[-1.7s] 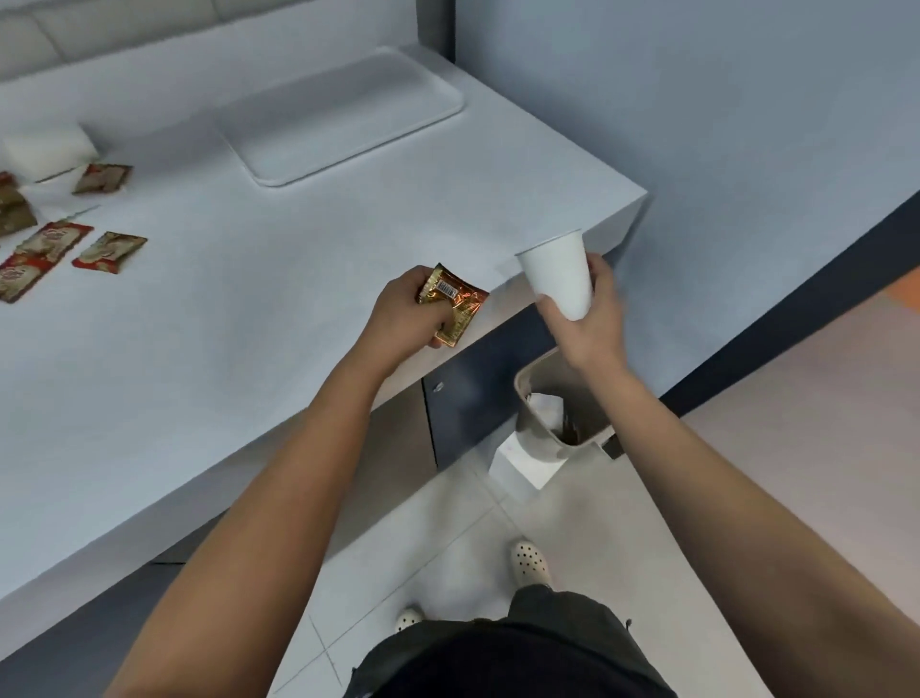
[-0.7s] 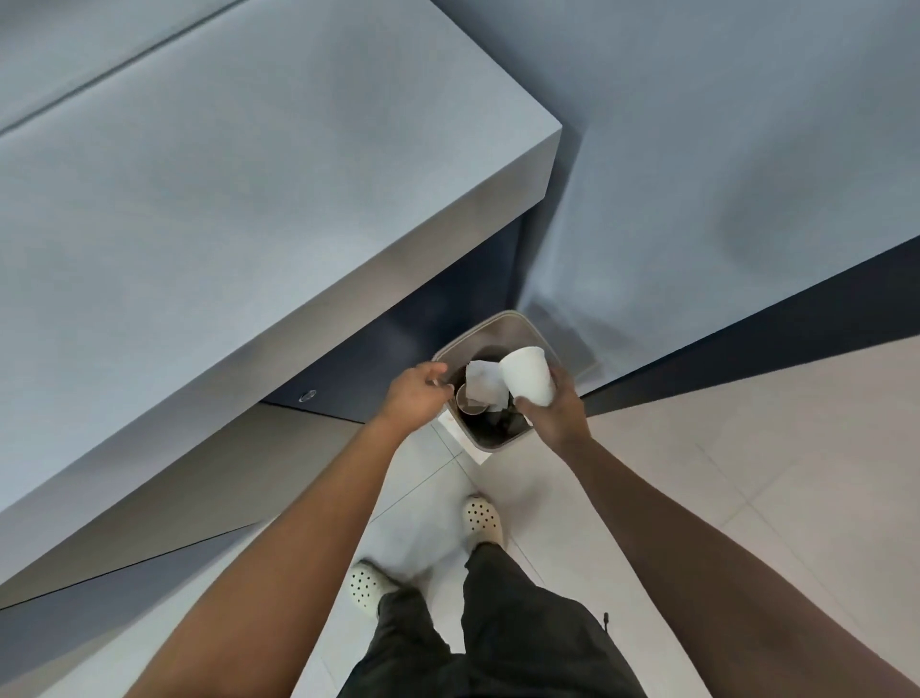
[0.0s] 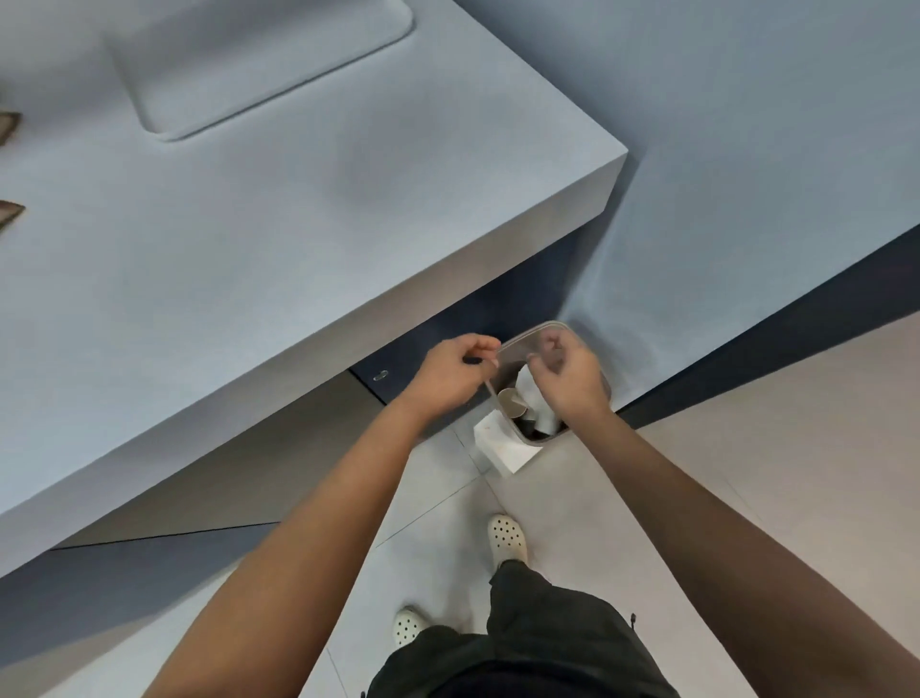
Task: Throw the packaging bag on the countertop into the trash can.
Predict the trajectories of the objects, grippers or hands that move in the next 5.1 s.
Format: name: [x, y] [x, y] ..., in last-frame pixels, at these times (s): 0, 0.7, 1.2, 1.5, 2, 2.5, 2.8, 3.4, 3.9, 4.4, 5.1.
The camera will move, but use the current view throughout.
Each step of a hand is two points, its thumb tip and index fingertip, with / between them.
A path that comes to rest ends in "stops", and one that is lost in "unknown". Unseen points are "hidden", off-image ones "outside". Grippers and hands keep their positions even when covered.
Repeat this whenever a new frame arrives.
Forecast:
red creamer twin sachet strip: outside outside outside outside outside outside outside outside outside [44, 355] [504, 370]
red creamer sachet: [7, 214] [7, 214] [7, 214] [7, 214] [1, 229] [22, 229] [21, 210] [4, 200] [3, 297] [210, 307] [575, 371]
left hand: [489, 357]/[496, 339] outside outside outside outside outside outside outside outside [39, 343]/[28, 309] [507, 345]/[524, 332]
right hand: [527, 351]/[533, 333] [41, 408]/[53, 365] outside outside outside outside/[3, 190] [0, 206]/outside outside outside [207, 318]/[185, 300] [585, 369]/[573, 354]

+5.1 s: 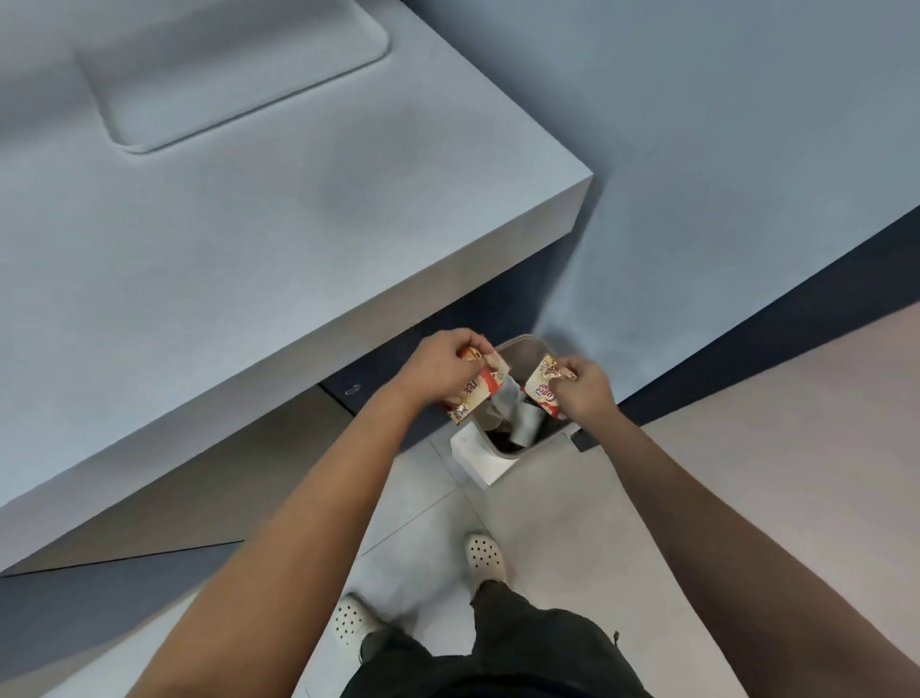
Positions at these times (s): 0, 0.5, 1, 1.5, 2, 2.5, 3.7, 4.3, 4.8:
left hand: [479, 360]/[496, 347] [515, 376]/[525, 357] [499, 363]/[509, 352] [339, 381]/[359, 356] outside outside outside outside outside
right hand: [556, 383]/[545, 368] [564, 396]/[559, 381] [542, 375]/[533, 369] [396, 364]/[390, 348] outside outside outside outside outside

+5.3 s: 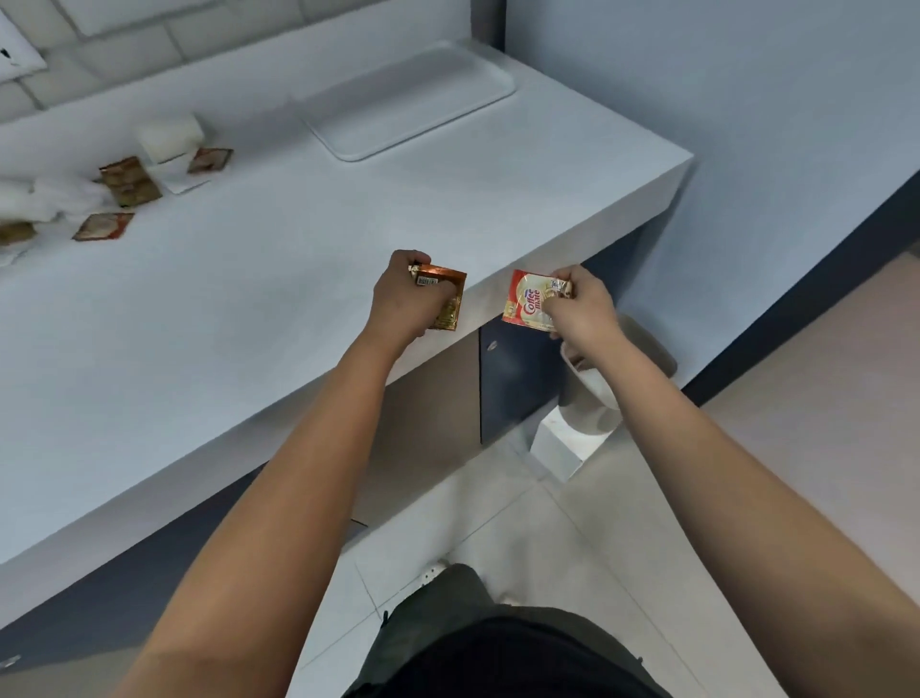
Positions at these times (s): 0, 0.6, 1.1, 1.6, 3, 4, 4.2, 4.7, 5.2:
gold coffee sachet: [438, 295] [582, 252] [613, 286] hidden hidden hidden hidden hidden hidden
red creamer sachet: [536, 301] [636, 277] [662, 309] [652, 335] hidden hidden hidden hidden hidden
left hand: [451, 280]/[432, 253] [585, 248]/[586, 217] [622, 290]/[616, 278] [617, 291]/[620, 293] [234, 333]/[237, 305] [28, 280]/[9, 267] outside outside outside
right hand: [553, 299]/[548, 277] [650, 280]/[652, 267] [673, 311]/[667, 301] [674, 326]/[662, 328] [336, 286]/[331, 282] [150, 230]/[149, 228] [129, 226]/[129, 224] [99, 224]/[114, 213] [102, 235]/[133, 215]

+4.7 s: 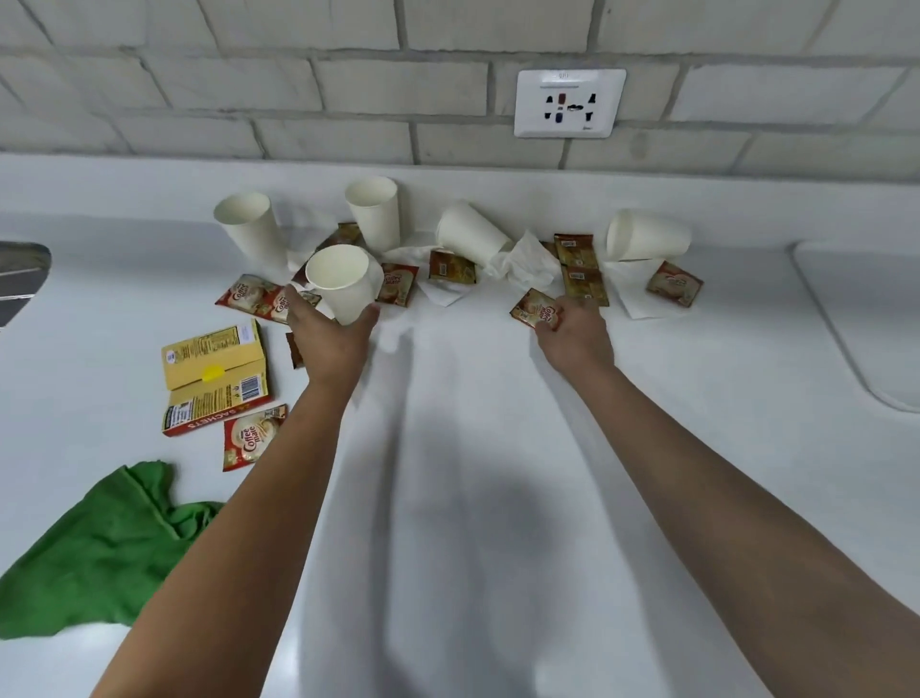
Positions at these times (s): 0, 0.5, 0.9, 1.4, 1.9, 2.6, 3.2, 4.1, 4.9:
white paper cup: [344, 282] [342, 278] [351, 279] [447, 339] [578, 432] [801, 598] outside outside outside
red creamer sachet: [536, 308] [533, 315] [529, 340] [581, 402] [724, 501] outside outside hidden hidden
left hand: [377, 304]/[289, 287] [371, 289]/[307, 263] [381, 296]/[322, 267] [488, 375]/[424, 326] [673, 517]/[586, 445] outside outside outside outside
right hand: [545, 320]/[557, 306] [532, 323]/[566, 310] [520, 355]/[555, 343] [588, 416]/[589, 395] [750, 527]/[744, 501] outside outside outside outside

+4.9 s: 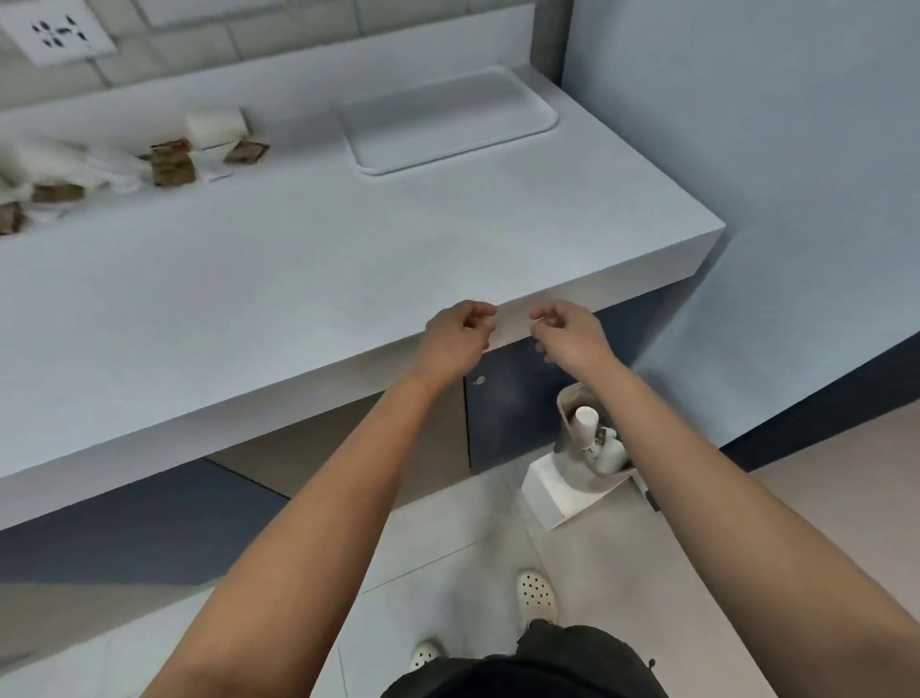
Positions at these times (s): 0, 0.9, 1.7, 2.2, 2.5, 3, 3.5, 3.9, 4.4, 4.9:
gold twin sachet strip: [171, 163] [171, 163] [171, 163] [169, 160] [170, 162] [156, 179] [134, 211] [199, 250] [407, 248] [586, 369]
red creamer sachet: [246, 153] [246, 153] [246, 153] [241, 153] [243, 150] [226, 136] [206, 183] [259, 251] [464, 267] [657, 363]
left hand: [475, 321]/[484, 311] [135, 274]/[144, 260] [155, 175]/[153, 181] [164, 160]/[133, 171] [162, 166]/[138, 171] [143, 183]/[146, 172] [133, 226]/[123, 194] [177, 265]/[178, 244] [394, 251]/[407, 237] [593, 355]/[598, 353]
right hand: [527, 324]/[520, 316] [238, 249]/[230, 244] [250, 142]/[254, 142] [246, 152]/[263, 145] [246, 153]/[264, 139] [237, 142]/[241, 130] [218, 187]/[222, 165] [277, 251]/[272, 227] [482, 266]/[479, 245] [667, 366]/[661, 351]

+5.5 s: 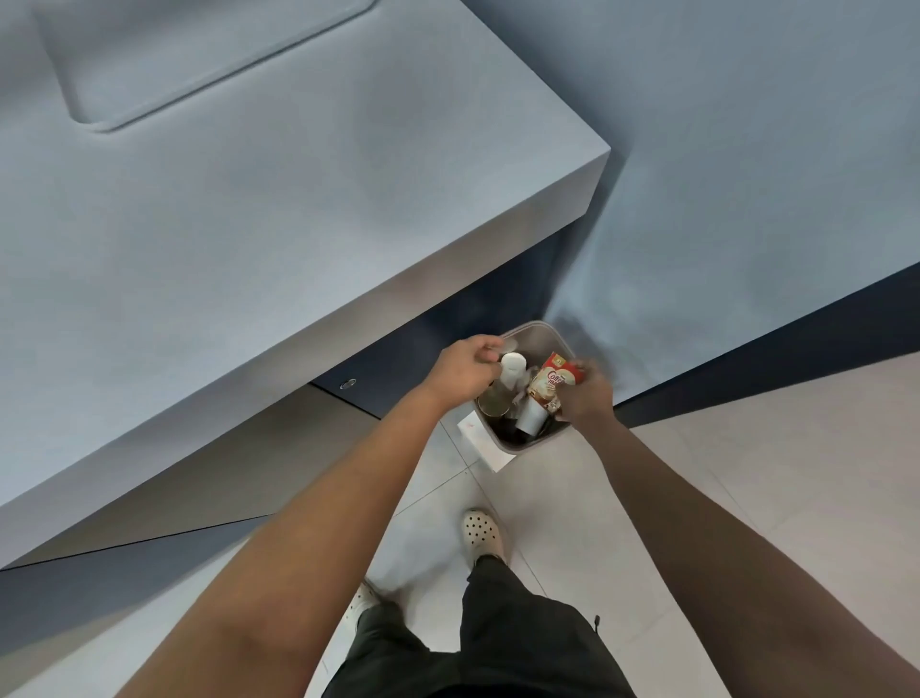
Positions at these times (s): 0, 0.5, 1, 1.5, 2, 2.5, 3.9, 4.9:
left hand: [497, 367]/[503, 342] [468, 369]/[479, 350] [344, 382]/[359, 359] outside outside outside outside outside
right hand: [558, 388]/[561, 367] [543, 383]/[537, 374] [417, 362]/[412, 352] outside outside outside outside outside

